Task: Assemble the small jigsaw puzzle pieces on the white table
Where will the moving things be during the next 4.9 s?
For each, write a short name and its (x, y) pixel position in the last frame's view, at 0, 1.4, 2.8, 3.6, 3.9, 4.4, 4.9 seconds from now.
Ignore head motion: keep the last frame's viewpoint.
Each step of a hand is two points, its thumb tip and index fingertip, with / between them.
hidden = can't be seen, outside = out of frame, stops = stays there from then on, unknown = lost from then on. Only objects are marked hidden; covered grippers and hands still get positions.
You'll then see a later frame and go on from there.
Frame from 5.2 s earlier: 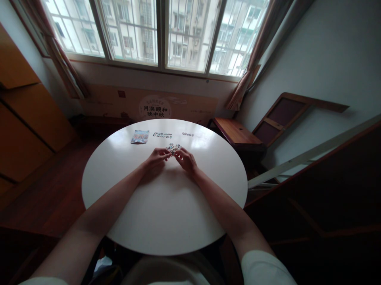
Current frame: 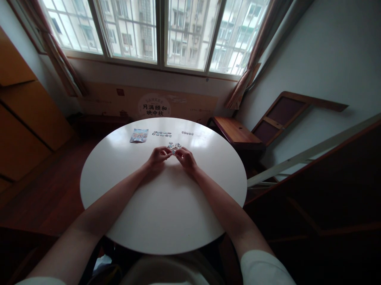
small jigsaw piece: hidden (174, 153) (174, 153) (175, 152) (184, 148) (189, 151) (188, 150)
right hand: (175, 154)/(175, 156) (175, 154)/(175, 155) (175, 154)/(173, 153) (174, 154)/(173, 153) (185, 150)/(184, 149) (192, 152)/(190, 148) (187, 152)/(186, 153)

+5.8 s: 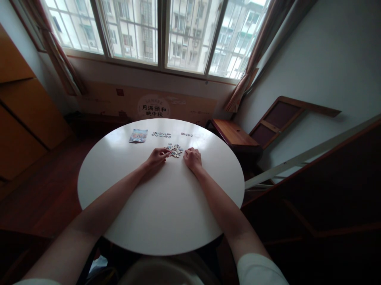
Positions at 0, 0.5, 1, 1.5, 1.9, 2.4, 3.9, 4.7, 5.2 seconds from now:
small jigsaw piece: (186, 151) (185, 151) (187, 149) (187, 149) (185, 142) (182, 138) stops
right hand: (185, 154)/(185, 153) (185, 153)/(184, 153) (185, 154)/(186, 148) (186, 151)/(185, 150) (185, 145)/(183, 143) (181, 144)/(180, 140) (184, 151)/(180, 148) (182, 152)/(179, 151) (175, 150)/(176, 152)

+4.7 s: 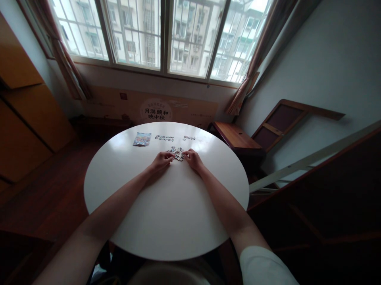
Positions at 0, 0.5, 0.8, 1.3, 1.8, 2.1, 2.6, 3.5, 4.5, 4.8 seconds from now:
right hand: (185, 155)/(181, 154) (178, 153)/(180, 156) (176, 156)/(176, 157) stops

